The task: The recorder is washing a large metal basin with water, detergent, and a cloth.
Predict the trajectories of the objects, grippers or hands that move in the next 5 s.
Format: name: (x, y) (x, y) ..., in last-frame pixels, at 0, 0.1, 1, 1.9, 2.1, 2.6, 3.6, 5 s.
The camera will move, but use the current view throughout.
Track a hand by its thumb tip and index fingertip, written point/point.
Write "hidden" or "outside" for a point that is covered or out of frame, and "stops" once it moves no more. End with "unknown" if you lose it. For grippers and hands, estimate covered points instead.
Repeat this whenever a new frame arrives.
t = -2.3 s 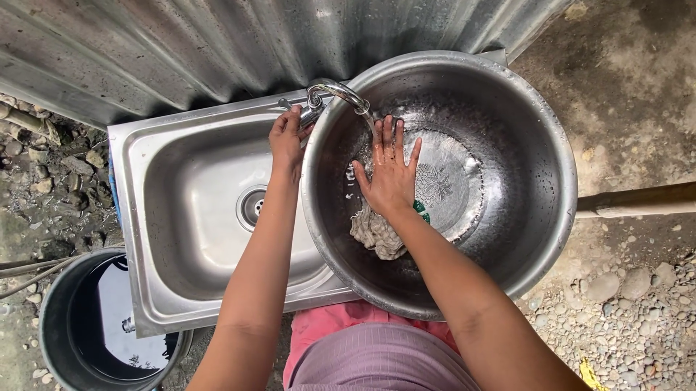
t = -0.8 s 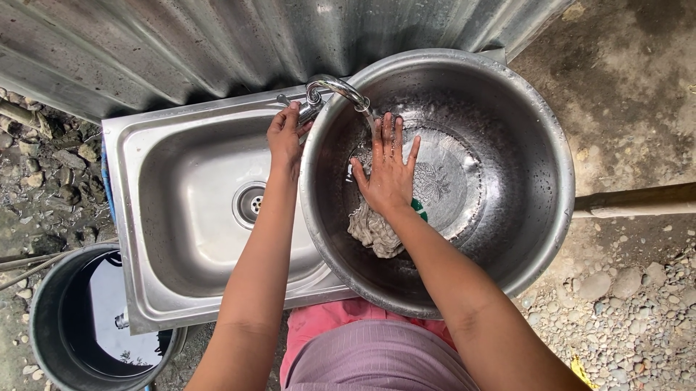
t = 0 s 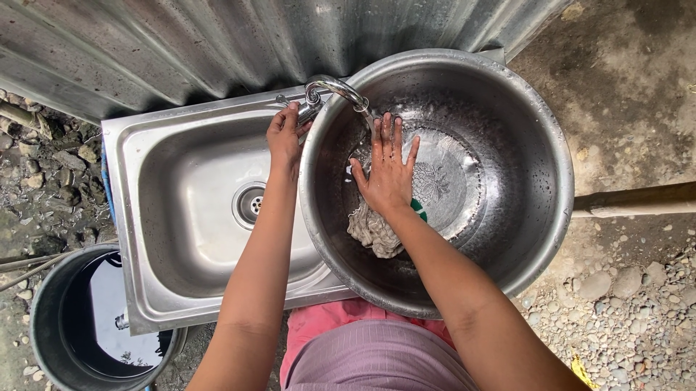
plastic bottle of green detergent with yellow cap: hidden hidden hidden hidden (498, 239) (498, 239) (498, 239) (545, 361)
chrome faucet handle: (291, 106) (292, 106) (298, 104) (376, 145) stops
left hand: (291, 103)/(299, 109) (292, 103)/(299, 109) (304, 111)/(292, 99) (461, 273)/(450, 277) (482, 353)/(475, 358) outside (490, 275)/(492, 272) outside/(557, 384)
right hand: (352, 159)/(377, 119) (352, 159)/(377, 119) (365, 151)/(389, 111) (531, 251)/(529, 238) (574, 337)/(568, 325) outside (529, 342)/(515, 329) (584, 372)/(545, 344)

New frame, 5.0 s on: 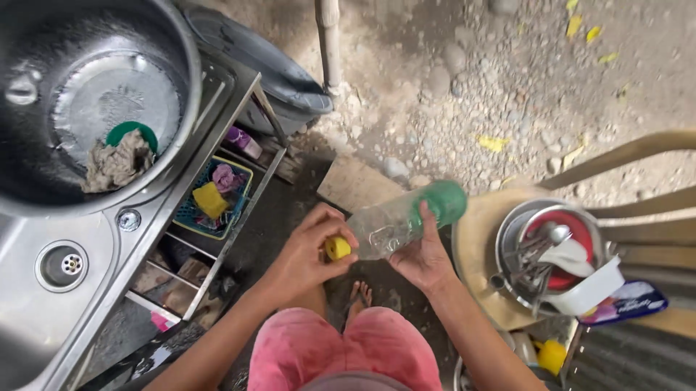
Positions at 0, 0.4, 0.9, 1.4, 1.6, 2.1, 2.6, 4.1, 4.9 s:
plastic bottle of green detergent with yellow cap: (402, 222) (404, 71) outside outside outside outside outside (281, 42) outside
grey cloth mop head with green cap: (117, 160) (117, 160) (117, 160) (186, 203) (207, 200) (189, 179) (179, 178) (177, 149) (149, 149)
left hand: (351, 260)/(347, 241) (161, 297)/(161, 266) (18, 268)/(4, 243) (192, 223)/(188, 182) (203, 222)/(217, 170) (189, 173)/(190, 137) (180, 177)/(187, 133) (230, 156)/(217, 126) (201, 157)/(180, 117)
right hand: (426, 203)/(393, 207) (307, 104)/(373, 49) (15, 90)/outside (80, 43)/outside outside outside outside (236, 7)/(250, 23) (154, 52)/outside

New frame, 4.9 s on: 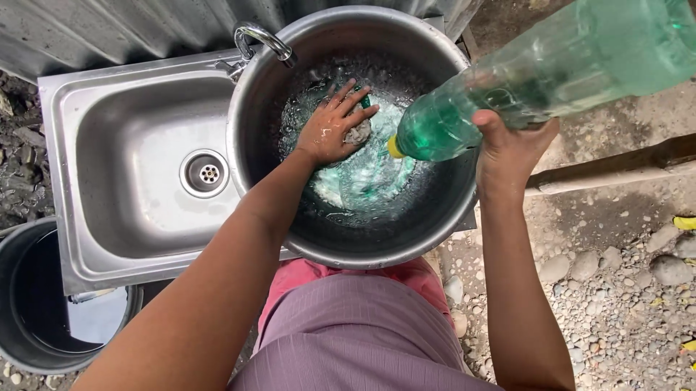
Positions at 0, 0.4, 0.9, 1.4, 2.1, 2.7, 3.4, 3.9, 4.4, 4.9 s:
plastic bottle of green detergent with yellow cap: (538, 78) (562, 95) (519, 133) (531, 127) (521, 126) (529, 131) (531, 111) (528, 113) (485, 135) (492, 161)
grey cloth mop head with green cap: (350, 125) (360, 137) (366, 138) (355, 136) (331, 110) (332, 106) (298, 113) stops
left hand: (361, 144)/(377, 107) (386, 161)/(392, 124) (387, 175)/(395, 138) (343, 126)/(342, 91) (382, 168)/(394, 126) (382, 151)/(393, 126) (387, 182)/(397, 138) (380, 140)/(366, 119) (353, 121)/(368, 108) (388, 106)/(393, 92)
right hand: (479, 119)/(543, 91) (544, 102)/(564, 88) (544, 130)/(516, 118) (560, 127)/(530, 112) (556, 125)/(520, 114) (565, 131)/(528, 114) (587, 118)/(544, 95) (583, 120)/(538, 97) (540, 142)/(493, 118) (551, 180)/(508, 150)

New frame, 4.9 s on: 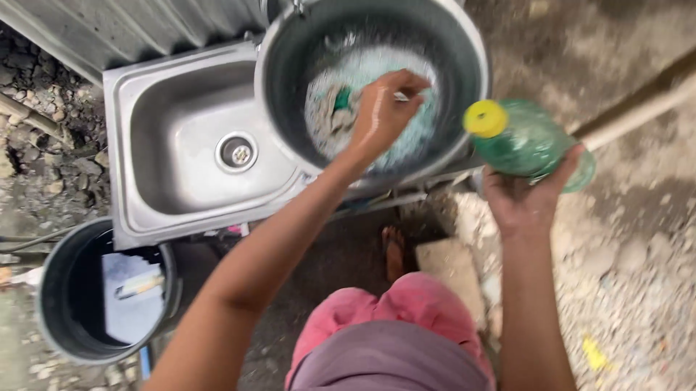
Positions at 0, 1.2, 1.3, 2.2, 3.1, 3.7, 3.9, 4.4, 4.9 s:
plastic bottle of green detergent with yellow cap: (527, 141) (453, 231) (445, 215) (428, 254) hidden hidden hidden hidden hidden
left hand: (423, 98)/(427, 84) (452, 250)/(450, 237) (441, 228)/(442, 216) (444, 293)/(450, 288) (359, 120)/(369, 117) (400, 125)/(402, 126) (400, 113)/(403, 113) (370, 96)/(396, 99) (363, 80)/(369, 101)
right hand: (591, 150)/(541, 132) (476, 284)/(464, 273) (476, 278)/(466, 267) (490, 292)/(481, 279) (375, 98)/(367, 97) (375, 131)/(368, 108) (373, 129)/(375, 112) (393, 89)/(390, 109) (369, 131)/(359, 114)

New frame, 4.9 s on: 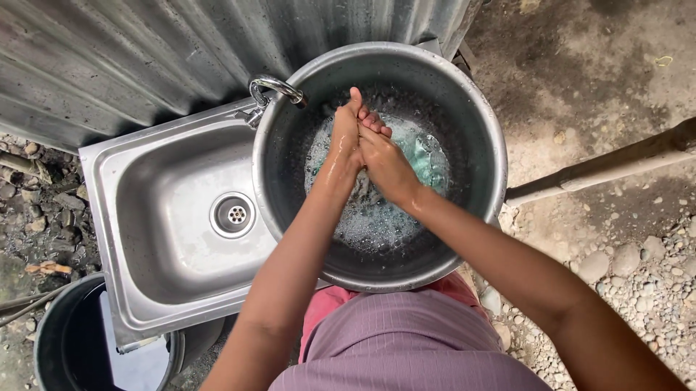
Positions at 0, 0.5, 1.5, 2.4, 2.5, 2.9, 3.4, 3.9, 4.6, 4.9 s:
left hand: (357, 89)/(364, 113) (409, 142)/(445, 159) (429, 119)/(415, 98) (362, 122)/(374, 136) (390, 146)/(401, 139) (376, 205)/(377, 213) (386, 123)/(389, 141) (348, 129)/(374, 156) (383, 195)/(383, 201) (372, 209)/(373, 212)
right hand: (365, 149)/(353, 130) (339, 179)/(357, 179) (419, 85)/(407, 108) (354, 175)/(346, 166) (335, 210)/(346, 192) (336, 204)/(356, 209) (387, 122)/(379, 141) (353, 162)/(349, 179) (363, 215)/(349, 176) (359, 212)/(360, 204)

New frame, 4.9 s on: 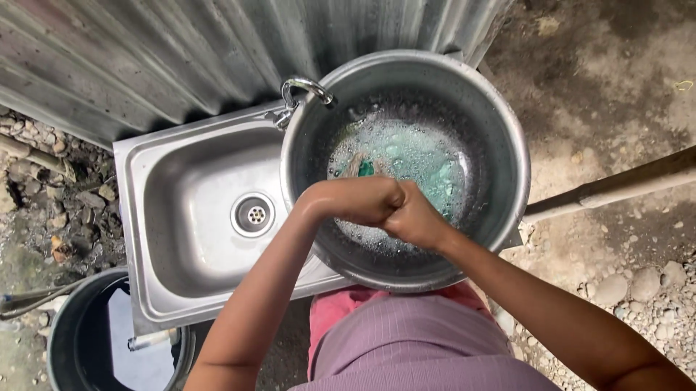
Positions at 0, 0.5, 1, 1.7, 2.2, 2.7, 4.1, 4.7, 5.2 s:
left hand: (384, 217)/(384, 219) (363, 126)/(400, 126) (435, 150)/(426, 140) (353, 110)/(371, 160) (344, 124)/(349, 149) (378, 187)/(399, 175) (375, 153)/(352, 116) (368, 189)/(368, 147) (354, 193)/(360, 165)
right hand: (371, 219)/(372, 211) (414, 106)/(399, 140) (385, 146)/(374, 128) (386, 180)/(378, 169) (381, 182)/(363, 174) (320, 243)/(336, 219) (380, 165)/(363, 138) (401, 211)/(403, 182) (419, 191)/(417, 179)

